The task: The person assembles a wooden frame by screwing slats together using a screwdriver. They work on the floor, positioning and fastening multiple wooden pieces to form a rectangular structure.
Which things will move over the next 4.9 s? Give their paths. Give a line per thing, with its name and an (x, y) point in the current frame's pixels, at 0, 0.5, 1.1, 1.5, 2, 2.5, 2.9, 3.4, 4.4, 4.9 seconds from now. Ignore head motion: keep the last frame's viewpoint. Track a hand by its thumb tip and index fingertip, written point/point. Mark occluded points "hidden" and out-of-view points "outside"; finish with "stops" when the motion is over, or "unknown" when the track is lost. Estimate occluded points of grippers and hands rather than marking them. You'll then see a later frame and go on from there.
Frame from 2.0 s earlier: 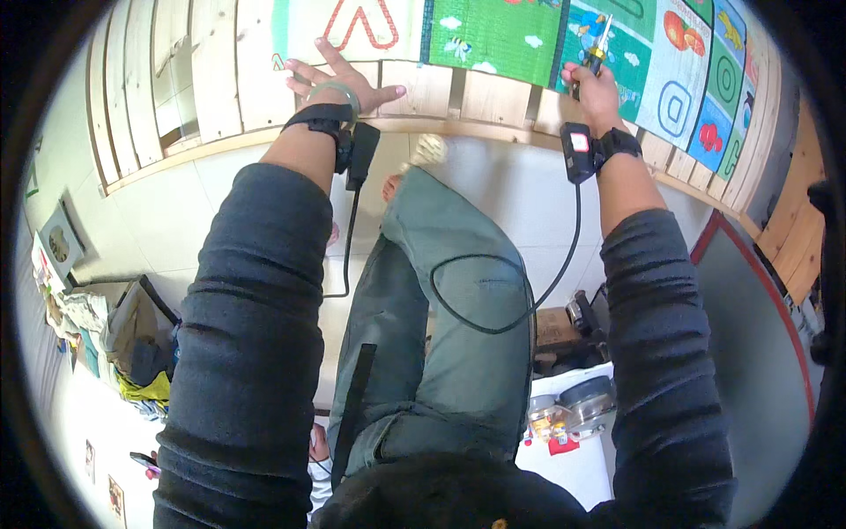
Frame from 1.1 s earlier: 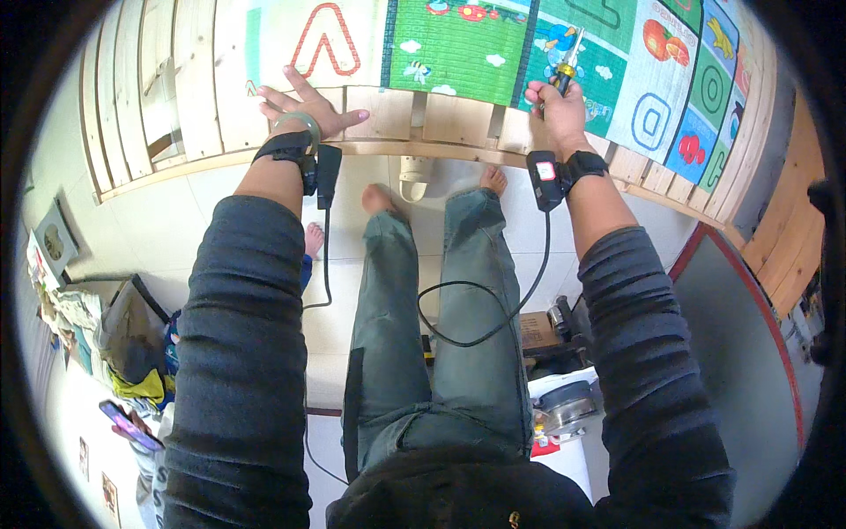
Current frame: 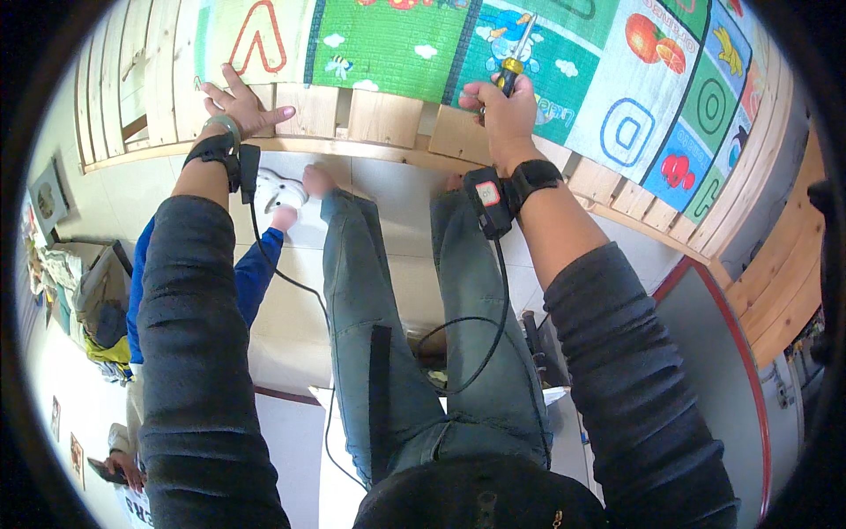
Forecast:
yellow and black screwdriver: (510, 70) (508, 209) (539, 231) (543, 230) (541, 192) (564, 211) (554, 200) (545, 194) (559, 209) (564, 214)
left hand: (289, 112)/(223, 67) (280, 120)/(224, 76) (283, 119)/(226, 76) (289, 121)/(229, 76) (293, 120)/(234, 75) (297, 124)/(241, 73) (300, 120)/(244, 70) stops
right hand: (481, 83)/(495, 79) (495, 234)/(506, 217) (534, 244)/(540, 242) (535, 240)/(535, 245) (540, 221)/(553, 203) (585, 214)/(575, 221) (568, 226)/(562, 210) (548, 211)/(550, 206) (578, 218)/(603, 210) (597, 217)/(595, 218)

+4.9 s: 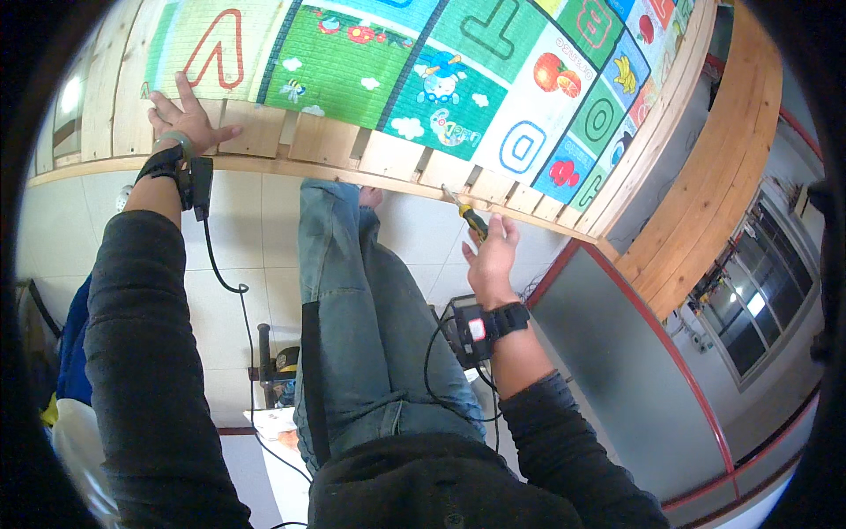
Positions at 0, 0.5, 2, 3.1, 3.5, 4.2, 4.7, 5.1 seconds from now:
yellow and black screwdriver: (469, 216) (460, 205) (447, 213) (461, 218) (463, 217) (461, 225) (451, 222) (458, 221)
right hand: (498, 216)/(495, 216) (469, 226)/(463, 220) (446, 238)/(448, 229) (463, 243)/(475, 217) (465, 245)/(473, 227) (467, 242)/(483, 224) (460, 251)/(467, 224) (461, 240)/(478, 222)

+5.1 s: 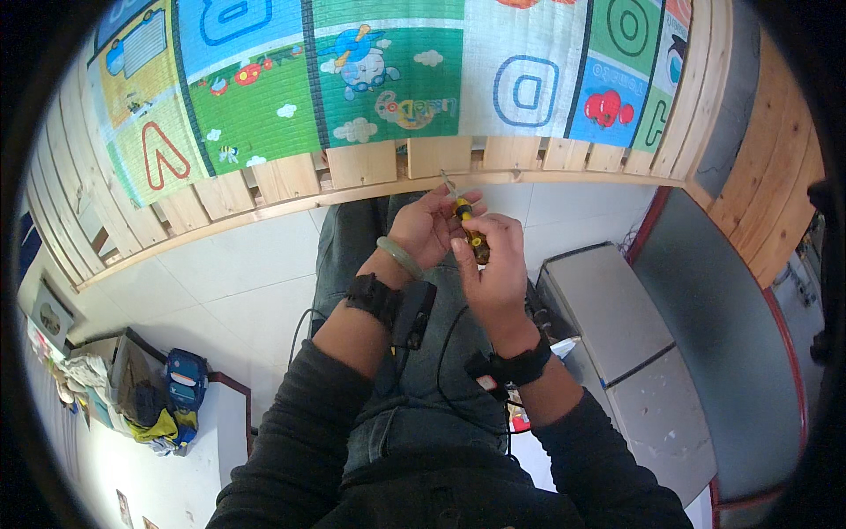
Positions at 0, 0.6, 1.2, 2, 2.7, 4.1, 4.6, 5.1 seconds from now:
yellow and black screwdriver: (464, 213) (463, 214) (465, 215) (517, 225) (533, 215) (545, 206) (536, 204) (533, 198)
left hand: (450, 189)/(460, 191) (442, 184)/(455, 188) (446, 180)/(456, 180) (435, 167)/(449, 174) (429, 174)/(450, 187) (526, 221)/(521, 215) (528, 208)/(528, 218) (526, 173)/(540, 190)
right hand: (458, 243)/(476, 215) (467, 242)/(480, 213) (473, 249)/(471, 226) (529, 267)/(522, 251) (541, 254)/(540, 245) (555, 227)/(559, 219) (534, 231)/(544, 208) (549, 221)/(539, 204)

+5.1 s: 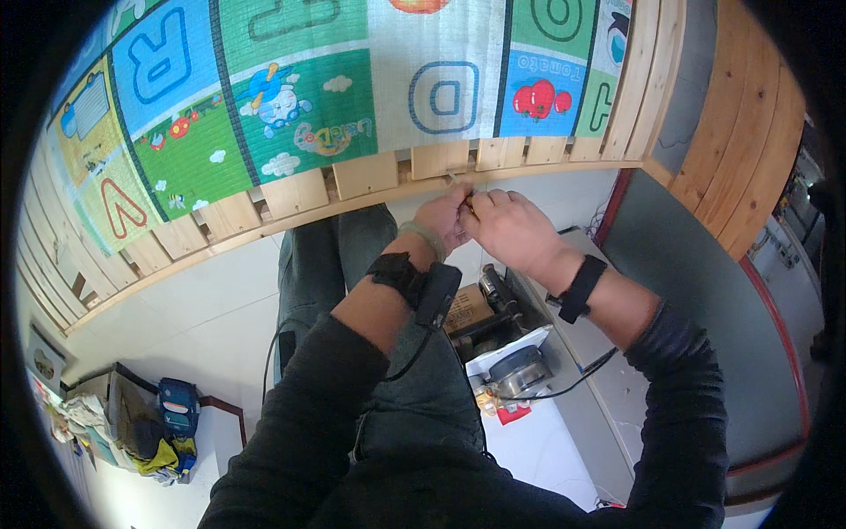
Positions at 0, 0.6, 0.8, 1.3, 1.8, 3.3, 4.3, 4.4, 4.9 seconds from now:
yellow and black screwdriver: (467, 202) (472, 210) (473, 204) (482, 205) (476, 201) (478, 202) (484, 205) (479, 210) (484, 201)
left hand: (460, 177)/(476, 192) (476, 193)/(485, 206) (481, 190)/(490, 198) (489, 199)/(491, 203) (487, 195)/(492, 200) (480, 196)/(490, 198) (478, 185)/(486, 192) (468, 187)/(484, 191) (482, 189)/(490, 193)
right hand: (482, 225)/(470, 209) (481, 238)/(476, 222) (482, 233)/(493, 219) (491, 229)/(500, 217) (484, 233)/(489, 219) (488, 223)/(500, 217) (479, 219)/(497, 208) (470, 220)/(492, 212) (483, 236)/(492, 225)

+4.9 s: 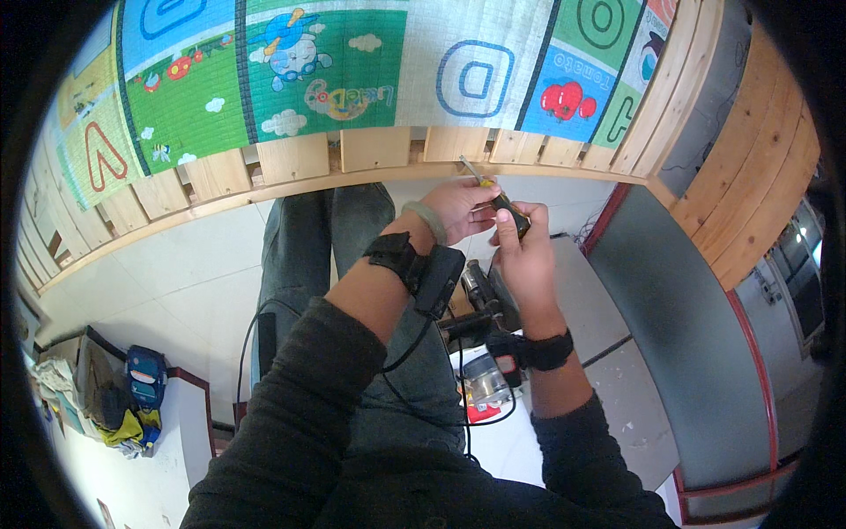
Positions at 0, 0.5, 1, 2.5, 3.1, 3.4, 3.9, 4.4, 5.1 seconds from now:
yellow and black screwdriver: (496, 194) (498, 196) (492, 197) (489, 197) (486, 193) (491, 194) (519, 211) (535, 203) (491, 180)
left hand: (496, 182)/(502, 187) (498, 188)/(501, 182) (490, 182)/(497, 180) (476, 175)/(487, 177) (473, 171)/(478, 181) (469, 170)/(477, 172) (457, 152)/(471, 159) (466, 172)/(475, 181) (116, 104)/(104, 113)
right hand: (492, 231)/(502, 221) (509, 236)/(513, 216) (499, 227)/(496, 219) (483, 209)/(504, 182) (494, 217)/(499, 192) (501, 223)/(513, 193) (528, 247)/(537, 215) (540, 239)/(554, 212) (496, 215)/(510, 188)

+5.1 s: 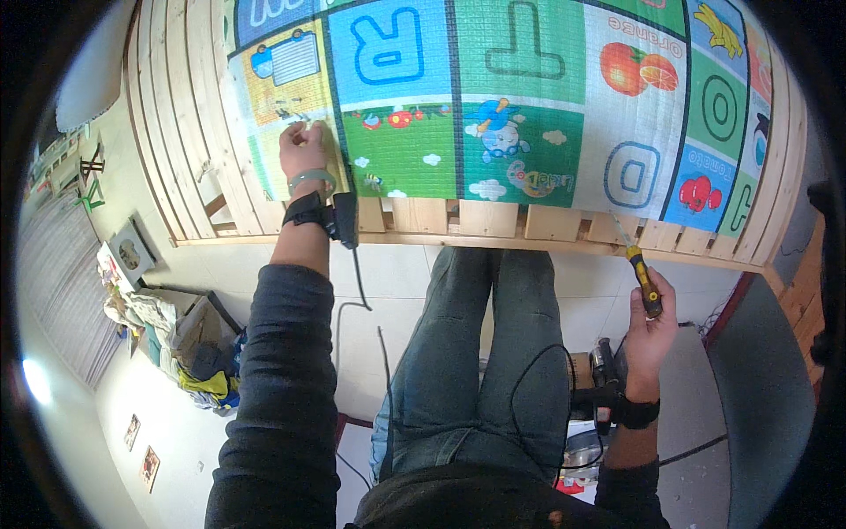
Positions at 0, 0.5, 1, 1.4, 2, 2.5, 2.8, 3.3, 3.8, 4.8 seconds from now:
yellow and black screwdriver: (637, 262) (613, 283) (662, 293) (654, 290) (647, 297) (647, 297) (655, 293) (659, 285) (656, 294) (661, 286)
left hand: (318, 123)/(303, 127) (513, 271)/(511, 257) (645, 284)/(640, 285) (648, 276)/(645, 280) (649, 275)/(640, 283) (653, 278)/(635, 290) (656, 274)/(634, 284) (652, 278)/(650, 283) (654, 284)/(649, 286) (659, 275)/(645, 284)
right hand: (637, 292)/(650, 271) (620, 304)/(612, 303) (664, 307)/(668, 294) (657, 317)/(668, 293) (655, 302)/(647, 309) (655, 301)/(651, 303) (668, 296)/(663, 294) (664, 289)/(672, 287) (659, 302)/(662, 294) (665, 292)/(673, 285)

